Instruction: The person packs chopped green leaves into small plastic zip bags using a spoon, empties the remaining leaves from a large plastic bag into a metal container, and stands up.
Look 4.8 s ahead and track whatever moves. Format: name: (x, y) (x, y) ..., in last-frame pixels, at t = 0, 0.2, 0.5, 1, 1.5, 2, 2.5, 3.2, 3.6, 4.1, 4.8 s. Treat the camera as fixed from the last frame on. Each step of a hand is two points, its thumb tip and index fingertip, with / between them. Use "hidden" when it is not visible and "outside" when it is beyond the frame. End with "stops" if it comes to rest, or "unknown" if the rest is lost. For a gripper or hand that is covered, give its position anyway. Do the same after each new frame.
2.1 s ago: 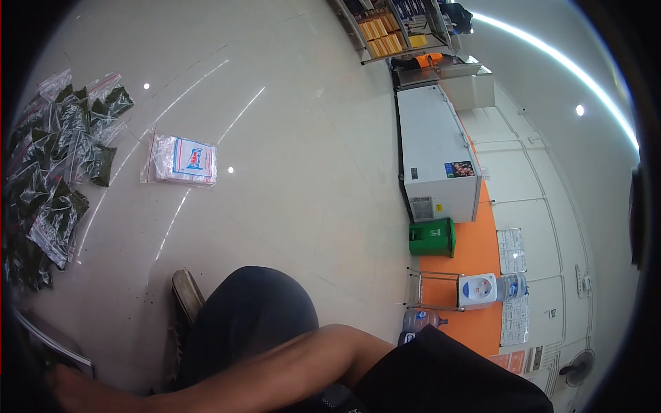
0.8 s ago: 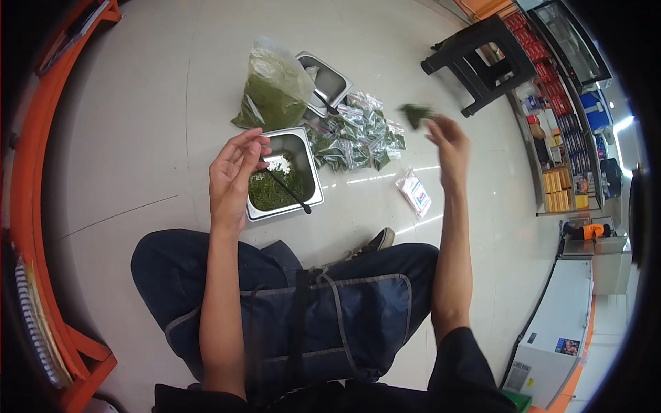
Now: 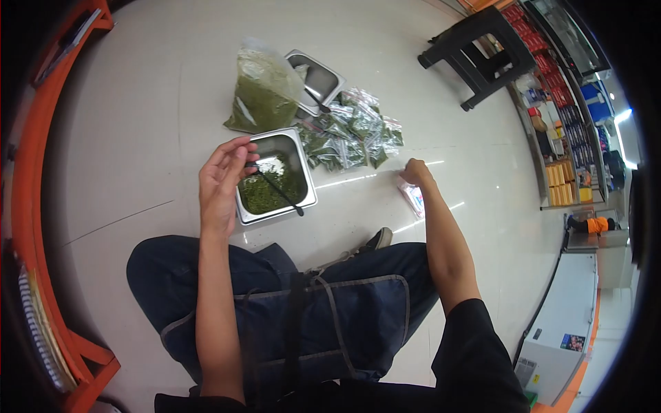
small empty clear zip bag: hidden hidden hidden (411, 175) (399, 136) (325, 167) (293, 175) (290, 179) (294, 181) (293, 179) (294, 165)
left hand: (241, 149)/(248, 139) (244, 150)/(250, 141) (238, 150)/(245, 141) (236, 150)/(244, 138) (256, 154)/(265, 142) (294, 177)/(301, 171) (293, 177)/(294, 178) (295, 178)/(290, 177) (296, 180)/(299, 183) (299, 185)/(295, 194) (309, 205)/(291, 153)
right hand: (398, 176)/(404, 169) (403, 172)/(411, 165) (405, 186)/(411, 176) (410, 172)/(416, 166) (410, 124)/(402, 126) (349, 149)/(347, 150) (297, 190)/(296, 178) (299, 188)/(297, 183) (307, 184)/(306, 181) (302, 165)/(305, 161) (309, 177)/(301, 172)

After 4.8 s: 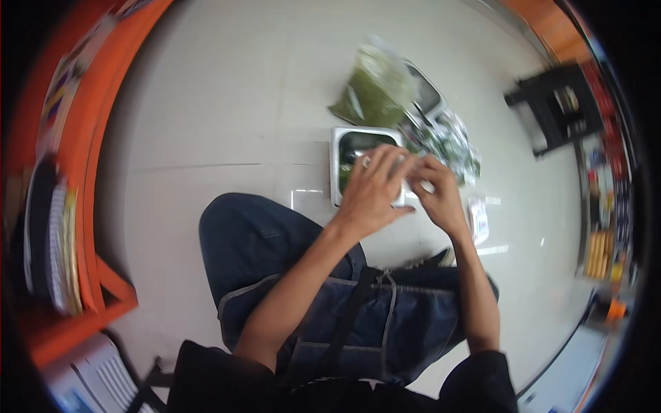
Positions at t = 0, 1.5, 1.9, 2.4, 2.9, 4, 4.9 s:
small empty clear zip bag: (407, 167) (339, 151) (329, 145) (328, 139) (347, 150) (292, 154) (310, 148)
large plastic bag of chopped leaves: (375, 88) (375, 88) (375, 88) (374, 79) (364, 56) (348, 107) (363, 129)
left hand: (410, 207)/(413, 157) (365, 144)/(350, 150) (351, 134)/(341, 145) (343, 123)/(337, 136) (328, 115)/(338, 120) (305, 131)/(299, 128) (338, 137)/(323, 147)
right hand: (415, 182)/(409, 176) (407, 164)/(412, 151) (370, 64)/(384, 38) (377, 49)/(381, 48) (369, 9)/(374, 10) (411, 84)/(402, 84) (402, 154)/(410, 132)

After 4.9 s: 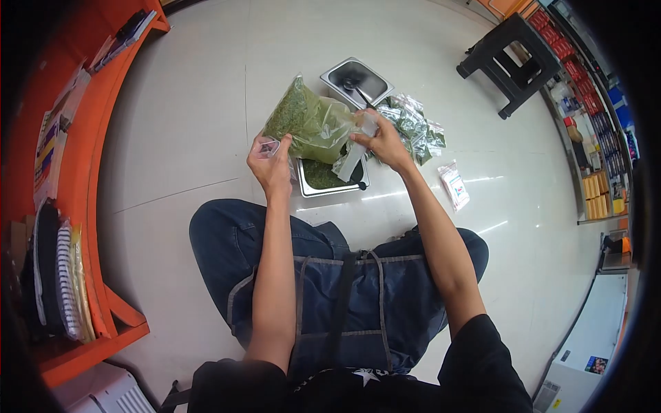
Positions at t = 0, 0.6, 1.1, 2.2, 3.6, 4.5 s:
small empty clear zip bag: (268, 148) (278, 141) (285, 141) (259, 137) (273, 143) (268, 141)
large plastic bag of chopped leaves: (314, 125) (323, 122) (327, 129) (315, 133) stops
left hand: (289, 133)/(279, 144) (301, 130)/(287, 137) (307, 132)/(294, 137) (283, 129)/(276, 125) (303, 129)/(279, 138) (295, 124)/(275, 139)
right hand: (351, 136)/(355, 116) (356, 143)/(361, 121) (352, 152)/(357, 129) (354, 151)/(354, 136) (332, 154)/(340, 121) (336, 149)/(344, 110)

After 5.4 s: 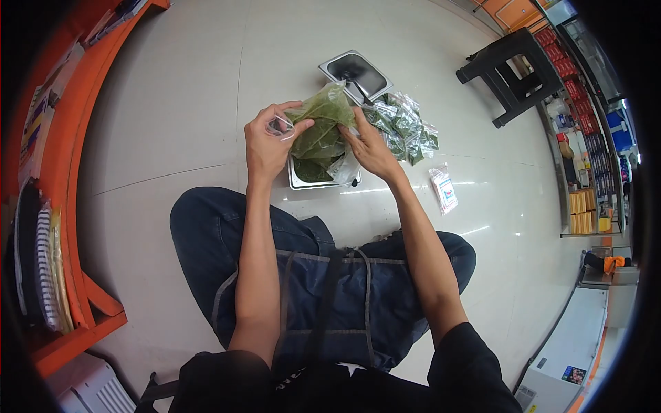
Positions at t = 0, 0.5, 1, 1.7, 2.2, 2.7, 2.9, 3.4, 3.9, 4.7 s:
small empty clear zip bag: (279, 125) (274, 116) (277, 87) (267, 93) (267, 91) (263, 91) (260, 90) (260, 90) (263, 90) (279, 90)
large plastic bag of chopped leaves: (320, 126) (327, 119) (328, 115) (322, 110) (322, 107) (323, 105) (323, 104) (323, 105) (324, 106) (332, 111)
left hand: (313, 122)/(293, 127) (306, 107)/(282, 117) (312, 96)/(290, 93) (304, 92)/(282, 94) (303, 92)/(280, 95) (302, 85)/(278, 91) (297, 83)/(274, 89) (298, 83)/(277, 87) (300, 84)/(279, 87) (313, 90)/(289, 94)
right hand: (341, 127)/(342, 107) (353, 139)/(354, 111) (367, 144)/(360, 135) (374, 131)/(362, 122) (377, 125)/(367, 118) (378, 132)/(376, 130) (380, 135)/(379, 136) (379, 137)/(378, 144) (365, 141)/(369, 132) (352, 144)/(359, 128)

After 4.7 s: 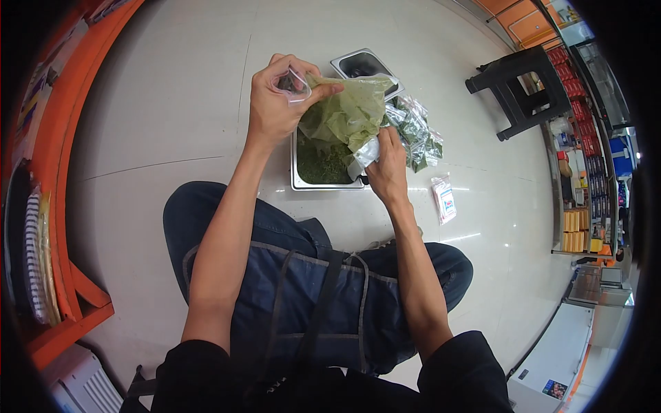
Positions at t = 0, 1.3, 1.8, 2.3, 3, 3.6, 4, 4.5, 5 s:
small empty clear zip bag: (293, 85) (349, 72) (353, 74) stops
large plastic bag of chopped leaves: (346, 113) (372, 109) (377, 113) (380, 111) (379, 111) (380, 113) (379, 113) (376, 113) (383, 107)
left hand: (329, 89)/(304, 90) (377, 89)/(361, 73) (386, 97)/(364, 70) (388, 93)/(367, 69) (372, 82)/(364, 69) (385, 84)/(368, 74) stops
right hand: (362, 149)/(371, 133) (361, 142)/(367, 132) (361, 143)/(368, 133) (370, 142)/(375, 135) (370, 142)/(373, 135) (368, 150)/(368, 138) (363, 149)/(365, 134) (374, 154)/(373, 133) (376, 142)/(388, 112)

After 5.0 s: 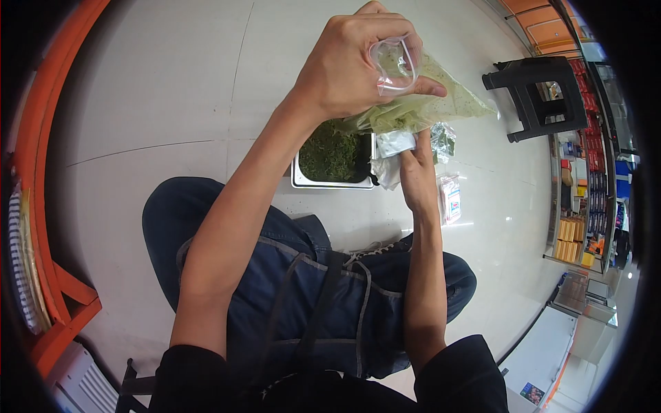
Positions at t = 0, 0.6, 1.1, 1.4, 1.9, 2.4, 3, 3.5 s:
small empty clear zip bag: (393, 65) (391, 63) (390, 65) (389, 65) (393, 74) (394, 85) (296, 52) (321, 117)
large plastic bag of chopped leaves: (416, 106) (414, 103) (410, 107) (406, 108) (403, 112) (408, 115) (370, 92) (379, 96)
left hand: (432, 91)/(414, 65) (434, 91)/(414, 66) (432, 90)/(408, 67) (432, 90)/(410, 68) (438, 106)/(405, 73) (426, 105)/(407, 88) (334, 24)/(328, 34) (355, 122)/(333, 121)
right hand: (398, 143)/(413, 108) (403, 125)/(399, 108) (398, 133)/(392, 118) (406, 121)/(402, 107) (380, 131)/(387, 112) (377, 123)/(381, 113) (390, 114)/(379, 111) (388, 117)/(376, 109)

